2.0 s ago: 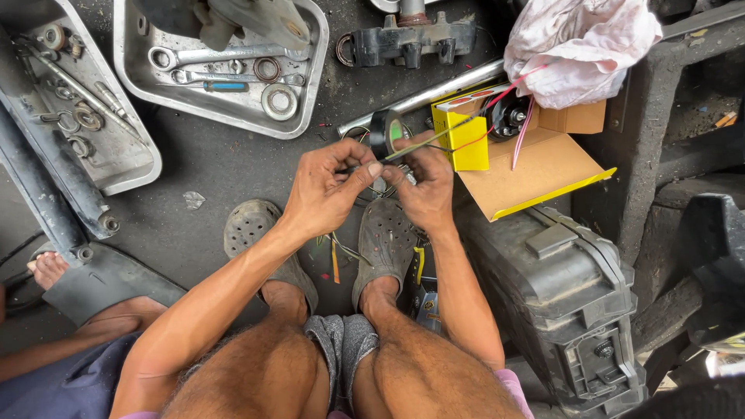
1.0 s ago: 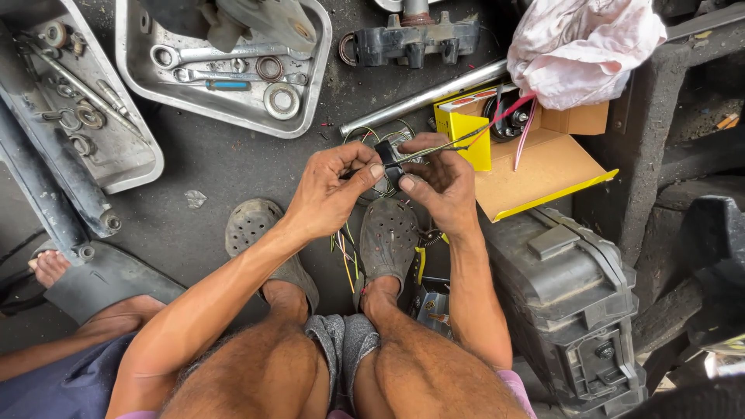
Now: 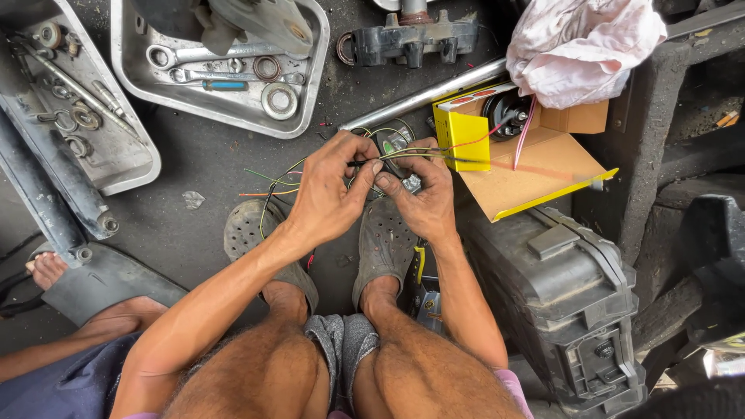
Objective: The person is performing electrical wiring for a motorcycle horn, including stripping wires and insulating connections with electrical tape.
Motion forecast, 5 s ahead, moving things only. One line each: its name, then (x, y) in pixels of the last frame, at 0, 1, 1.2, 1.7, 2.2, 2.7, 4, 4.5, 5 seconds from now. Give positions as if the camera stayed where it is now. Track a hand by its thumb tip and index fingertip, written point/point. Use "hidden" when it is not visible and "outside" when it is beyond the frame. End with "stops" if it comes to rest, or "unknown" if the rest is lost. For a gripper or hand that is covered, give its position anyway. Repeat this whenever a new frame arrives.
black electrical tape roll: (392, 149) (380, 159) (388, 166) (383, 122) (389, 162) (393, 121) (380, 163) (384, 147) (385, 161)
left hand: (378, 161)/(379, 159) (372, 173)/(367, 149) (377, 167)/(377, 151) (383, 172)/(379, 171) (375, 166)/(382, 172) (382, 170)/(386, 182) (372, 151)/(369, 168) (385, 171)/(380, 188) (377, 167)/(378, 185)
right hand: (378, 176)/(388, 163) (384, 186)/(396, 135) (381, 182)/(387, 153) (396, 155)/(396, 129) (389, 187)/(394, 146) (397, 157)/(400, 128) (386, 171)/(385, 154) (406, 168)/(407, 130) (391, 186)/(398, 153)

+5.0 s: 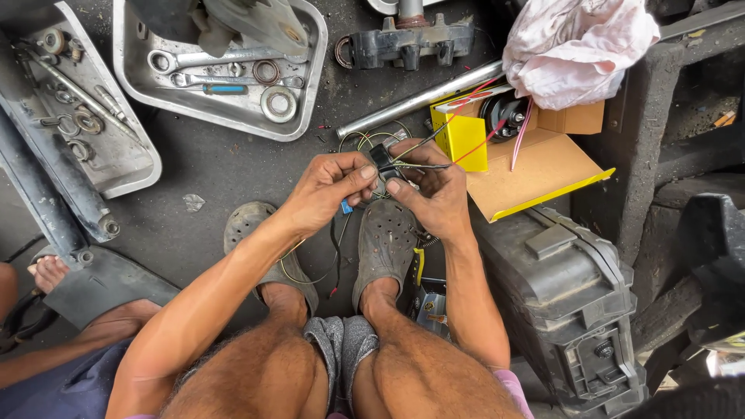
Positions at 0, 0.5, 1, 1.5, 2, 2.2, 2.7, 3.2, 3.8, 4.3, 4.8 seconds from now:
black electrical tape roll: (383, 161) (390, 151) (387, 149) (386, 118) (389, 160) (388, 157) (384, 153) (390, 128) (390, 157) (391, 158) (393, 134)
left hand: (374, 166)/(376, 185) (381, 163)/(388, 152) (370, 162)/(371, 161) (375, 172)/(378, 163) (377, 180)/(363, 151) (371, 171)/(377, 153) (367, 161)/(368, 154) (376, 173)/(381, 166) (372, 174)/(353, 141) (376, 164)/(386, 147) (377, 166)/(379, 164)
right hand: (389, 185)/(396, 153) (396, 155)/(396, 152) (377, 171)/(388, 155) (392, 150)/(396, 127) (406, 192)/(411, 114) (396, 170)/(398, 157) (380, 169)/(393, 148) (392, 159)/(391, 132) (410, 185)/(401, 118) (386, 169)/(394, 170) (393, 160)/(401, 148)

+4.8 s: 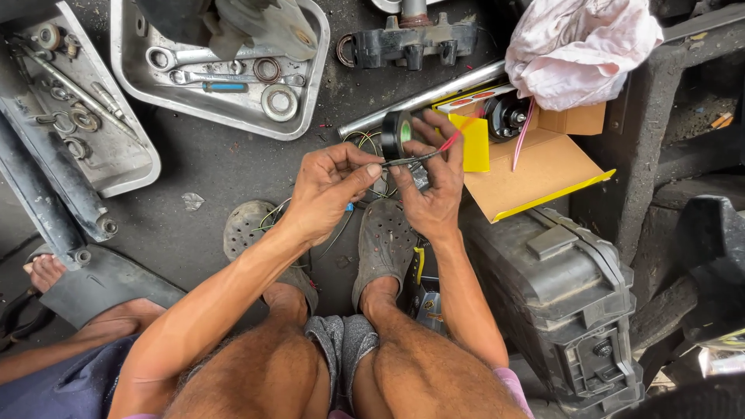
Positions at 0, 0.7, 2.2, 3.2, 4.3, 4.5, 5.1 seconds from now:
black electrical tape roll: (397, 135) (388, 143) (394, 143) (394, 170) (393, 147) (399, 136) (395, 197)
left hand: (380, 167)/(382, 166) (379, 167)/(378, 170) (390, 172)/(388, 188) (381, 162)/(387, 182) (375, 172)/(377, 174) (381, 181)/(387, 178) (376, 180)/(362, 145)
right hand: (397, 162)/(404, 150) (396, 178)/(416, 132) (394, 175)/(404, 149) (411, 175)/(418, 127) (384, 177)/(393, 161) (399, 168)/(403, 146) (413, 204)/(433, 107)

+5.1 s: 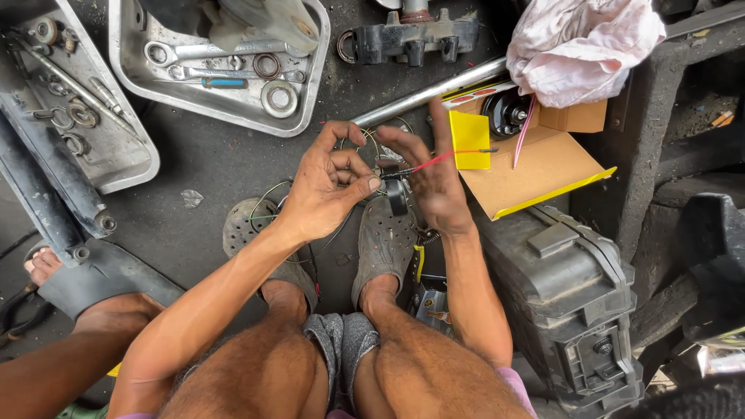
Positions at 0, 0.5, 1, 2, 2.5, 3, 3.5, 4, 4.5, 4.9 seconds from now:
black electrical tape roll: (396, 194) (389, 180) (391, 179) (393, 163) (392, 192) (381, 172) (384, 175) (392, 126) (388, 201) (390, 140)
left hand: (377, 177)/(363, 142) (376, 178)/(385, 166) (367, 170)/(370, 169) (385, 177)/(389, 188) (377, 172)/(377, 186) (378, 181)/(378, 187) (371, 169)/(376, 162) (373, 169)/(381, 161) (376, 173)/(371, 182) (374, 174)/(370, 182)
right hand: (414, 202)/(435, 104) (403, 165)/(405, 173) (375, 184)/(387, 189) (397, 175)/(423, 124) (395, 208)/(421, 124) (396, 167)/(396, 170) (372, 185)/(388, 168) (395, 157)/(400, 132) (437, 208)/(435, 112) (384, 173)/(394, 153)

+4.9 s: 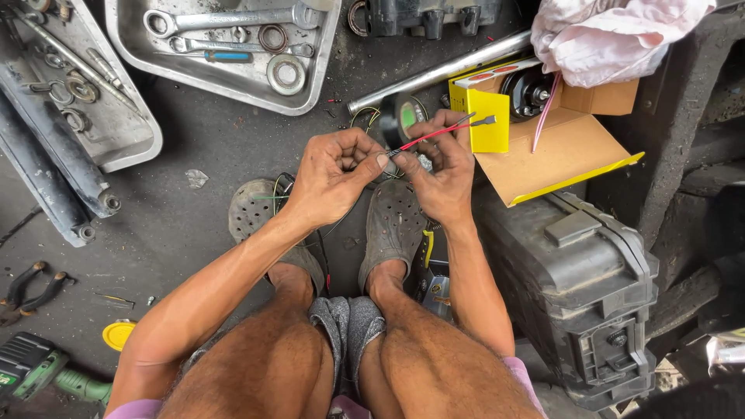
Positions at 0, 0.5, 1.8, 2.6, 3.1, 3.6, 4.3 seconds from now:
black electrical tape roll: (403, 121) (385, 147) (393, 129) (396, 136) (401, 132) (398, 128) (415, 175)
wiring harness with red leads and blue connector: (385, 155) (365, 168) (384, 151) (386, 152) (379, 150) (382, 150) (373, 160)
left hand: (385, 157)/(381, 166) (388, 174)/(372, 186) (386, 146)/(393, 149) (387, 147)/(393, 150) (392, 149)/(396, 156) (399, 141)/(397, 156) (403, 155)/(404, 167)
right hand: (396, 156)/(407, 135) (444, 187)/(460, 82) (398, 161)/(404, 129) (398, 161)/(410, 117) (412, 139)/(408, 127) (408, 143)/(409, 128) (462, 199)/(435, 86)

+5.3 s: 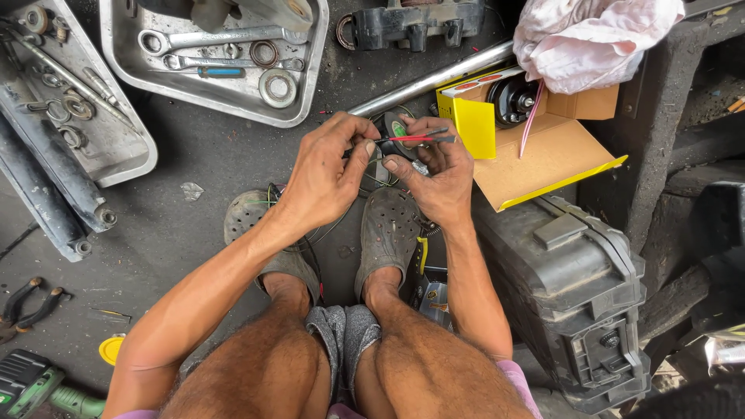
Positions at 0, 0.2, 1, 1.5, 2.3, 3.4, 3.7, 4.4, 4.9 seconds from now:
black electrical tape roll: (399, 132) (397, 132) (371, 130) (389, 153) (367, 120) (385, 77) stops
wiring harness with red leads and blue connector: (370, 143) (369, 143) (351, 158) (374, 147) (329, 128) (221, 150) (278, 174) (332, 168) (355, 170)
left hand: (367, 141)/(376, 138) (376, 141)/(376, 141) (375, 151)/(378, 151) (372, 146)/(377, 150) (342, 97)/(343, 96) (210, 68)/(215, 58) (285, 78)/(265, 61) (325, 179)/(337, 170) (322, 160)/(337, 161)
right hand: (386, 157)/(403, 140) (384, 156)/(394, 143) (393, 171)/(404, 107) (393, 152)/(389, 134) (345, 108)/(355, 76) (357, 98)/(367, 56) (283, 189)/(266, 182) (353, 169)/(343, 150) (379, 175)/(365, 162)

